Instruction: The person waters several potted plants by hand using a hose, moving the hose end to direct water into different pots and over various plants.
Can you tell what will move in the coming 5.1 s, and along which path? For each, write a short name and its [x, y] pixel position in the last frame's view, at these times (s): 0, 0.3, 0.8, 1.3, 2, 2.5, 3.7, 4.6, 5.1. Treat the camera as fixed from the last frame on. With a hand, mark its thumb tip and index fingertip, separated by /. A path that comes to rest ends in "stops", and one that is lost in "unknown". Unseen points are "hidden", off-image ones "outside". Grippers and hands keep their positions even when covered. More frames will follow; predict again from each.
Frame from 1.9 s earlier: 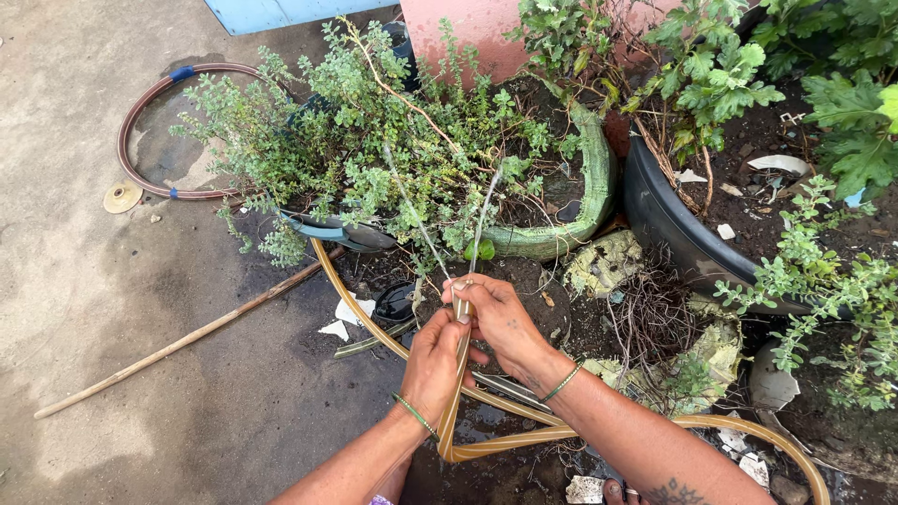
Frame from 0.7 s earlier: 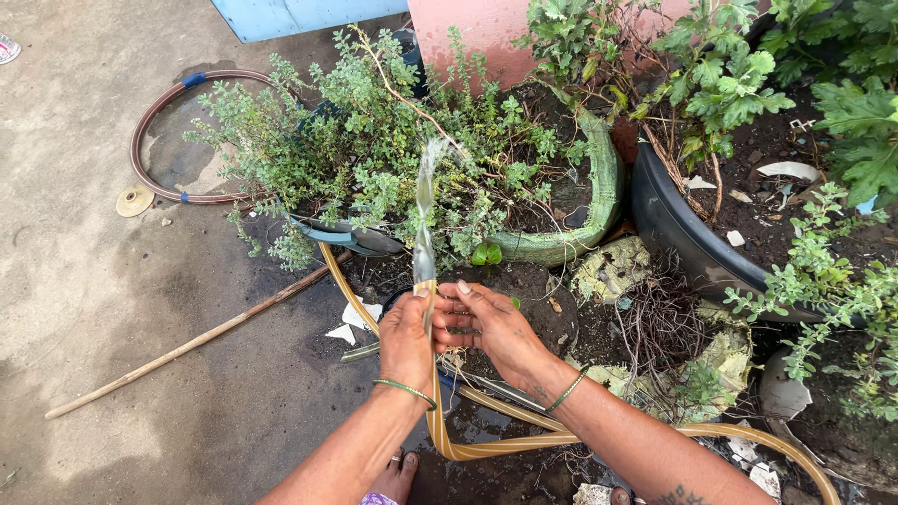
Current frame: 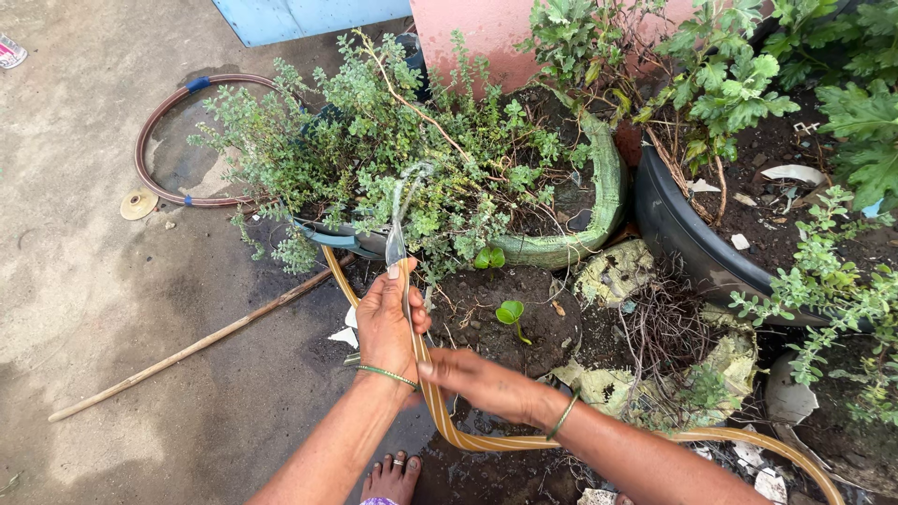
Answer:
yellow striped garden hose: [424, 362] [431, 346] [449, 319] [441, 326] [441, 318] [440, 319] [443, 333] stops
left hand: [395, 273]/[414, 265] [394, 246]/[408, 255] [412, 226]/[427, 242] [424, 230]/[431, 252] [412, 227]/[423, 242] [416, 229]/[425, 245] [424, 249]/[431, 263] [393, 248]/[407, 258] [395, 250]/[408, 259]
right hand: [420, 368]/[400, 375] [422, 362]/[421, 376] [438, 338]/[447, 350] [430, 358]/[436, 363] [432, 342]/[436, 354] [433, 351]/[437, 356] [433, 365]/[437, 367] [444, 360]/[433, 353] [450, 360]/[436, 354]

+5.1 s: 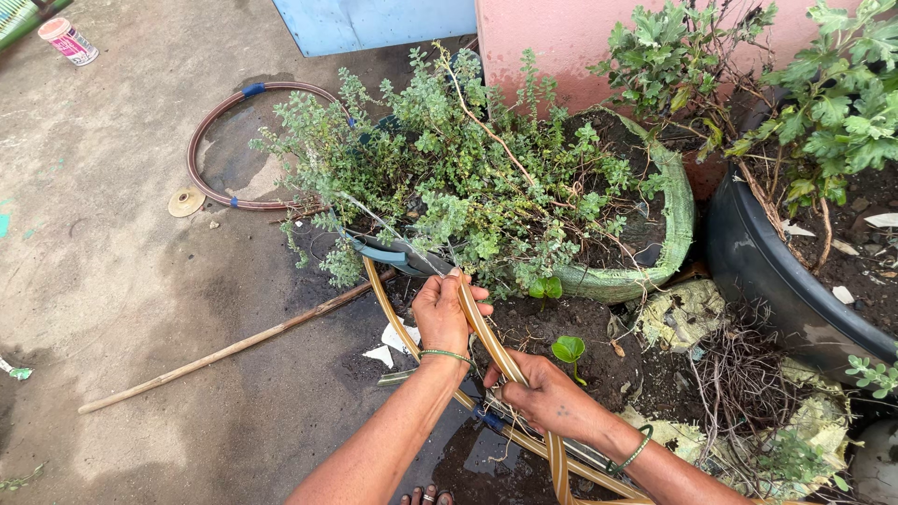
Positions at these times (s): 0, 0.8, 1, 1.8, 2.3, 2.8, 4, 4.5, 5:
yellow striped garden hose: [507, 365] [499, 366] [498, 364] [497, 367] [505, 361] [506, 355] [547, 382] [570, 352] [576, 345]
left hand: [454, 269]/[466, 280] [484, 269]/[496, 286] [480, 267]/[489, 286] [498, 272]/[498, 292] [483, 265]/[495, 275] [478, 263]/[487, 272] [525, 292]/[532, 292] [560, 327]/[573, 348] [579, 338]/[590, 358]
right hand: [507, 395]/[491, 387] [498, 406]/[491, 397] [498, 406]/[487, 396] [497, 413]/[488, 402] [489, 383]/[492, 381] [497, 369]/[495, 361] [533, 305]/[521, 315] [590, 276]/[574, 277] [633, 260]/[588, 256]

